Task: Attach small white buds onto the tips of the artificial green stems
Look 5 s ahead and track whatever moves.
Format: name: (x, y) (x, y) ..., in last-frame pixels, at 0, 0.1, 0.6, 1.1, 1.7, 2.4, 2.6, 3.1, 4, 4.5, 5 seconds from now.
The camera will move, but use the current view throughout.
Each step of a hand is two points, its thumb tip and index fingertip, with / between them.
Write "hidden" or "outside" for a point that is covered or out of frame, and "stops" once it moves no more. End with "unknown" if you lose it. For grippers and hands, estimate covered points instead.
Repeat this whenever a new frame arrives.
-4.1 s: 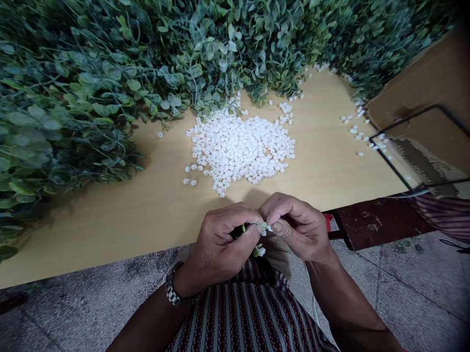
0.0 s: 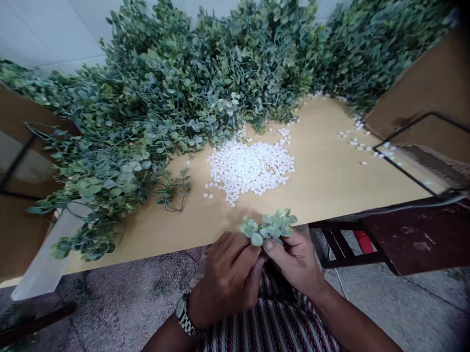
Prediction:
green leafy sprig: (268, 228) (277, 224) (252, 227) (232, 207) (246, 207) (255, 211) (254, 211) (254, 212) (252, 215) (253, 216) (257, 216)
small white bud: hidden hidden hidden hidden (294, 180) (272, 207) (272, 207) (270, 208) (267, 209) (266, 210) (269, 215)
left hand: (255, 262)/(266, 262) (258, 256)/(261, 234) (267, 223)/(271, 224) (248, 202)/(250, 205) (260, 207)/(261, 219) (266, 214)/(267, 222) (265, 215)/(264, 223) (263, 216)/(260, 227) (263, 215)/(257, 227) (264, 216)/(259, 229) (263, 217)/(264, 216)
right hand: (264, 241)/(259, 239) (271, 235)/(267, 245) (250, 253)/(247, 264) (291, 176)/(283, 176) (297, 181)/(294, 184) (273, 205)/(276, 210) (272, 205)/(275, 210) (273, 208)/(273, 212) (272, 215)/(266, 211) (272, 217)/(266, 213) (277, 215)/(270, 212)

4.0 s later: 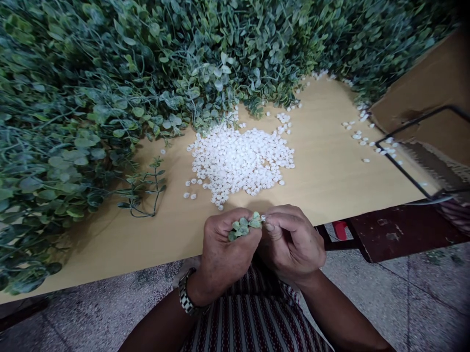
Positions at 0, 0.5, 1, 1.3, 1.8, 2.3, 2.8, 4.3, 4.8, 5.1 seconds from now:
green leafy sprig: (245, 226) (245, 228) (251, 228) (244, 226) (244, 227) (241, 229) (242, 231) (248, 238) stops
small white bud: (263, 218) (262, 220) (265, 226) (267, 230) (271, 238) (269, 244) (270, 244) (275, 248) (275, 246) (278, 245)
left hand: (259, 228)/(250, 244) (259, 229)/(253, 247) (258, 229)/(260, 229) (253, 220)/(252, 227) (254, 218)/(256, 224) (253, 222)/(255, 227) (254, 223)/(256, 230) (257, 230)/(264, 241) (258, 230)/(267, 235) (259, 229)/(268, 233)
right hand: (269, 224)/(263, 223) (268, 227)/(263, 226) (274, 226)/(267, 225) (293, 211)/(287, 211) (288, 185)/(283, 190) (299, 198)/(287, 201) (282, 222)/(280, 221) (271, 236)/(271, 233) (272, 231)/(273, 231) (271, 230)/(272, 230)

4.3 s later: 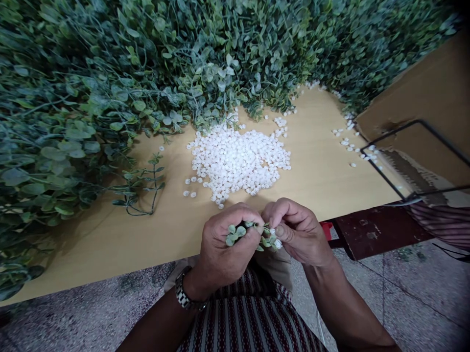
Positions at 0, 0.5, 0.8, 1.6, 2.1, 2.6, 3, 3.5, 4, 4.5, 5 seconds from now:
green leafy sprig: (251, 235) (251, 233) (254, 234) (251, 233) (251, 232) (259, 235) (270, 243) (271, 237) (274, 242) (263, 237) (263, 234)
small white bud: (278, 243) (278, 241) (280, 240) (275, 235) (274, 232) (281, 248) (287, 262) (295, 260) (288, 270) (271, 261) (273, 260)
small white bud: hidden hidden hidden (265, 226) (262, 222) hidden hidden hidden hidden (283, 244) (283, 237)
left hand: (260, 226)/(268, 237) (261, 227)/(270, 231) (261, 226)/(270, 229) (258, 222)/(264, 231) (258, 223)/(263, 229) (270, 233)/(266, 228) (269, 240)/(277, 211) (279, 234)/(280, 230) (271, 230)/(272, 235) (258, 223)/(267, 229) (260, 224)/(268, 222)
right hand: (274, 232)/(273, 229) (274, 227)/(275, 227) (273, 227)/(274, 227) (268, 223)/(269, 225) (266, 219)/(267, 222) (267, 227)/(265, 238) (274, 236)/(268, 239) (279, 233)/(278, 235) (280, 233)/(273, 231) (290, 186)/(284, 189) (285, 179)/(281, 182)

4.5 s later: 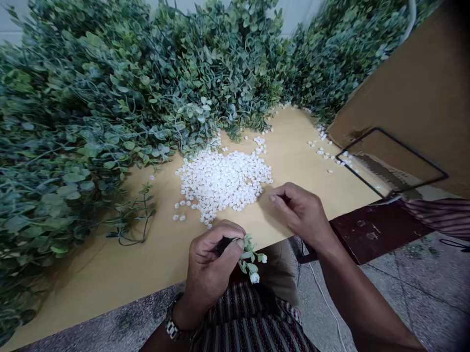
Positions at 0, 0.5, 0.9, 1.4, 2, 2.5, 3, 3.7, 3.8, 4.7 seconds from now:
green leafy sprig: (246, 254) (246, 252) (257, 257) (259, 257) (257, 258) (257, 257) (257, 257) hidden hidden hidden
green sprig with curved stem: (131, 218) (131, 218) (131, 218) (131, 218) (131, 218) (131, 218) (131, 218) (131, 218) (131, 218) (127, 236)
small white bud: (254, 278) (256, 276) (270, 275) (271, 265) (268, 266) (268, 264) (268, 261) hidden hidden hidden
small white bud: (264, 259) (264, 253) (270, 247) (269, 251) (264, 252) (261, 251) (259, 250) hidden hidden hidden
left hand: (242, 241)/(249, 246) (244, 242)/(250, 240) (256, 251)/(265, 248) (258, 250)/(269, 254) (256, 249)/(264, 256) (252, 247)/(259, 256) (255, 247)/(260, 259) (274, 243)/(279, 244) unknown
right hand: (272, 201)/(267, 204) (269, 193)/(265, 197) (271, 245)/(269, 250) (270, 249)/(267, 252) (266, 249)/(264, 254) (262, 248)/(261, 252) (260, 247)/(259, 251) (272, 207)/(268, 208) (266, 199)/(260, 198) (271, 203)/(268, 201)

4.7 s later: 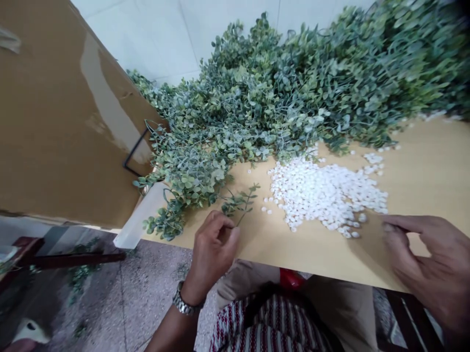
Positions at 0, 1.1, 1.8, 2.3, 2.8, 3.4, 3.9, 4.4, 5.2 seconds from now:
green sprig with curved stem: (239, 203) (300, 223) (293, 227) (289, 227) (276, 225) (307, 244) (339, 266) (350, 273) (327, 251)
clump of green leafy stems: (167, 219) (199, 198) (180, 183) (177, 188) (193, 174) (191, 187) stops
left hand: (233, 228)/(235, 236) (173, 227)/(177, 214) (142, 158)/(141, 152) (154, 193)/(162, 170) (192, 197)/(199, 175) (316, 272)/(302, 229) (340, 270)/(330, 267) (371, 284)/(356, 260) (347, 253)/(334, 250)
right hand: (386, 231)/(381, 227) (287, 243)/(285, 241) (284, 250)/(280, 244) (282, 252)/(275, 241) (276, 242)/(273, 252) (307, 268)/(299, 281) (328, 285)/(326, 303) (338, 296)/(335, 334) (364, 230)/(352, 229)

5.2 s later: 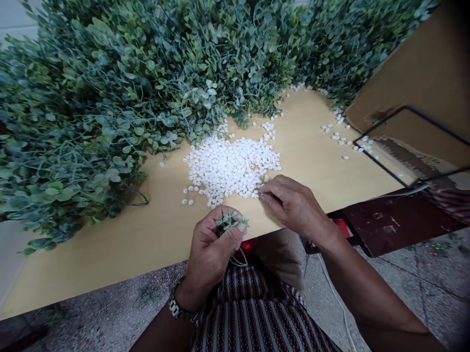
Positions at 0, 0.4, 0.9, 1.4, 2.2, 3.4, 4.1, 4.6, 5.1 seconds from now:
green sprig with curved stem: (232, 228) (239, 230) (247, 234) (249, 235) (249, 230) (251, 235) (244, 230) (249, 233) (250, 232)
small white bud: hidden (268, 218) (270, 228) (269, 227) (266, 222) (267, 232) (261, 226) (266, 237) (266, 235)
small white bud: hidden hidden hidden hidden hidden hidden (266, 206) (264, 223) (264, 223)
left hand: (247, 222)/(241, 223) (254, 228)/(250, 232) (260, 232)/(259, 238) (257, 236)/(259, 242) (255, 232)/(257, 233) (255, 230)/(256, 234) (250, 224)/(251, 230) (257, 232)/(261, 238) (256, 230)/(260, 238)
right hand: (265, 194)/(259, 195) (268, 222)/(276, 221) (268, 235)/(277, 231) (267, 232)/(272, 235) (264, 229)/(266, 225) (286, 211)/(279, 208) (270, 206)/(271, 208) (267, 224)/(269, 227) (267, 224)/(269, 227)

